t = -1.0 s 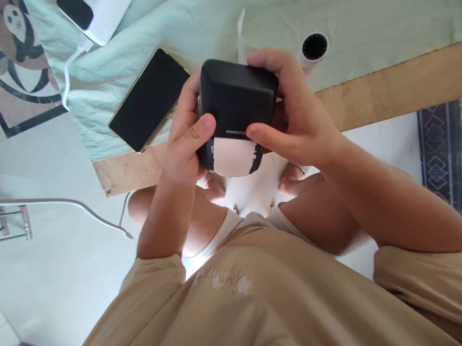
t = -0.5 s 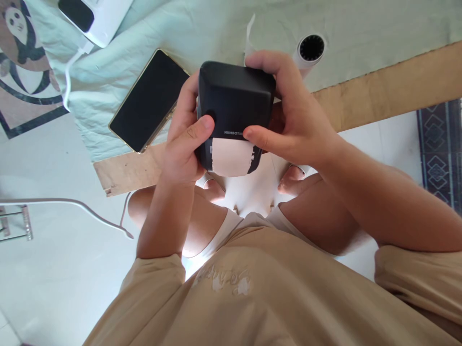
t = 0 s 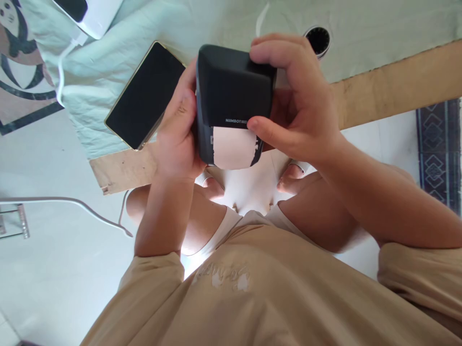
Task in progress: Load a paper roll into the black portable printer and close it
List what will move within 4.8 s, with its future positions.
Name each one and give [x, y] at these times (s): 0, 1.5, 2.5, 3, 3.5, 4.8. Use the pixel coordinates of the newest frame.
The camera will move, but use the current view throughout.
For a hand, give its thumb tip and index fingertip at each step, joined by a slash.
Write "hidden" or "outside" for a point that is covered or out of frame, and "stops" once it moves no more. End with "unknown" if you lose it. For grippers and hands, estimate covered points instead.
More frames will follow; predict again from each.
black portable printer: [235, 106] [235, 102] [239, 99] [241, 96] stops
thick white paper roll: [235, 146] [237, 110] hidden hidden hidden hidden
left hand: [185, 80]/[219, 60] [203, 103]/[220, 64] [200, 105]/[219, 66] [213, 107]/[226, 69] stops
right hand: [251, 124]/[248, 57] [257, 77]/[248, 70] outside unknown

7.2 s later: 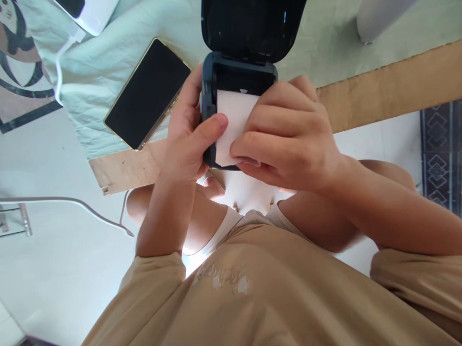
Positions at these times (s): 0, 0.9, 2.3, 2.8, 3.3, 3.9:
black portable printer: [240, 82] [238, 100] [236, 104] [235, 100] [235, 102] [237, 84]
thin white paper roll: [234, 113] [240, 136] [238, 151] [236, 144] [231, 148] [240, 98]
left hand: [222, 116]/[222, 68] [227, 116]/[222, 72] [216, 99]/[221, 66] [185, 72]/[224, 58] [191, 65]/[221, 80] [197, 77]/[231, 80]
right hand: [237, 151]/[242, 150] [262, 119]/[262, 86] [247, 129]/[244, 57] unknown

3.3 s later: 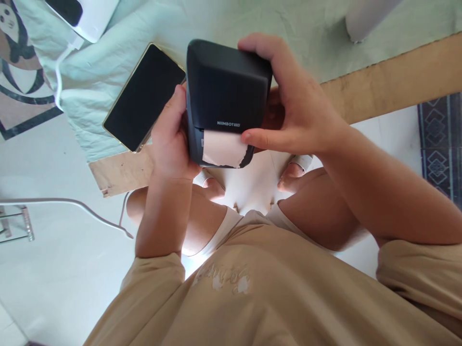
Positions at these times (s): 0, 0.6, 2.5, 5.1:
black portable printer: [227, 102] [226, 85] [225, 87] [224, 106]
thin white paper roll: [224, 147] [231, 98] [311, 29] hidden
thick white paper roll: [368, 16] [368, 16] [368, 16] [244, 71]
left hand: [183, 68]/[212, 81] [188, 79]/[223, 81] [185, 88]/[214, 86] [208, 95]/[218, 82]

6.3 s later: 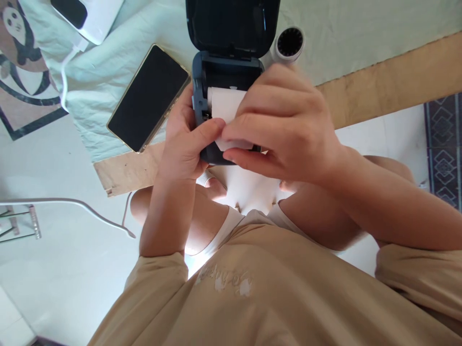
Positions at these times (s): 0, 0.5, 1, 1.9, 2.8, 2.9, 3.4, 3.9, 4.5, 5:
black portable printer: [230, 79] [230, 82] [237, 86] [228, 111] [234, 112] [235, 113] [234, 111] [230, 109] stops
thin white paper roll: [287, 48] [287, 48] [287, 48] [287, 48] [287, 48] [287, 48] [287, 48] [287, 48] [282, 12] [308, 41]
thick white paper roll: [227, 108] [233, 111] [236, 119] [226, 160] [229, 160] [229, 159] [232, 154] [231, 151] stops
left hand: [233, 110]/[220, 82] [227, 115]/[212, 63] [231, 137]/[208, 62] [215, 119]/[216, 73] [208, 118]/[220, 79] [195, 104]/[225, 75] [186, 87]/[216, 76] [188, 101]/[188, 122] [189, 101]/[187, 125] [189, 101]/[193, 124]
right hand: [224, 146]/[230, 137] [235, 129]/[239, 79] unknown

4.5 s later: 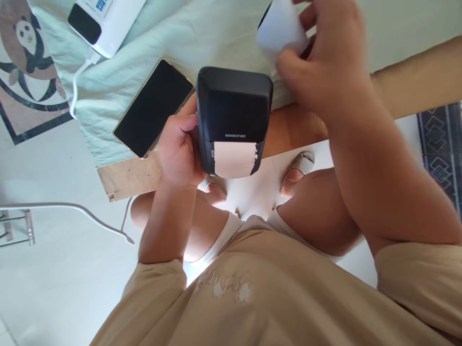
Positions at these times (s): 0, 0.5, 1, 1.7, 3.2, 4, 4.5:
black portable printer: [234, 119] [234, 118] [237, 119] [241, 91] [245, 98] stops
thin white paper roll: [282, 34] [305, 58] [308, 59] [308, 59] [308, 59] [308, 59] [319, 53]
thick white paper roll: [235, 159] [235, 156] [235, 157] [240, 120] hidden hidden hidden
left hand: [195, 111]/[193, 134] [195, 111]/[199, 132] [202, 111]/[211, 120] [201, 110]/[228, 96] [213, 113]/[233, 92] [203, 109]/[226, 86] [202, 111]/[225, 89]
right hand: [292, 62]/[287, 9] [300, 92]/[299, 44] [297, 98]/[287, 65] [309, 52]/[288, 77] unknown

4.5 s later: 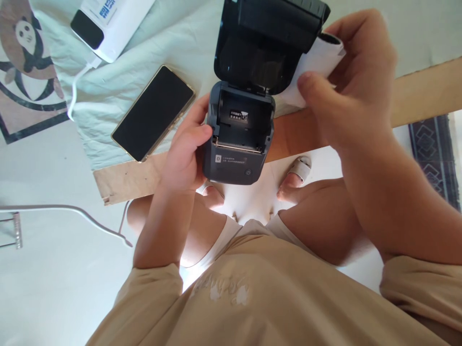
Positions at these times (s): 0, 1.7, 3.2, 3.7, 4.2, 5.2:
black portable printer: [243, 106] [245, 96] [243, 104] [238, 122] [236, 125] [238, 120]
thin white paper roll: [315, 67] [260, 124] [242, 141] [237, 156] [235, 167] [239, 162]
left hand: [202, 118]/[224, 98] [207, 121]/[228, 100] [223, 154]/[221, 90] [227, 155]/[217, 99] [217, 142]/[220, 96] [196, 131]/[215, 71]
right hand: [307, 87]/[316, 56] [270, 138]/[263, 114] [298, 71]/[291, 21] [258, 143]/[254, 117] [247, 148]/[244, 87] [248, 144]/[246, 81]

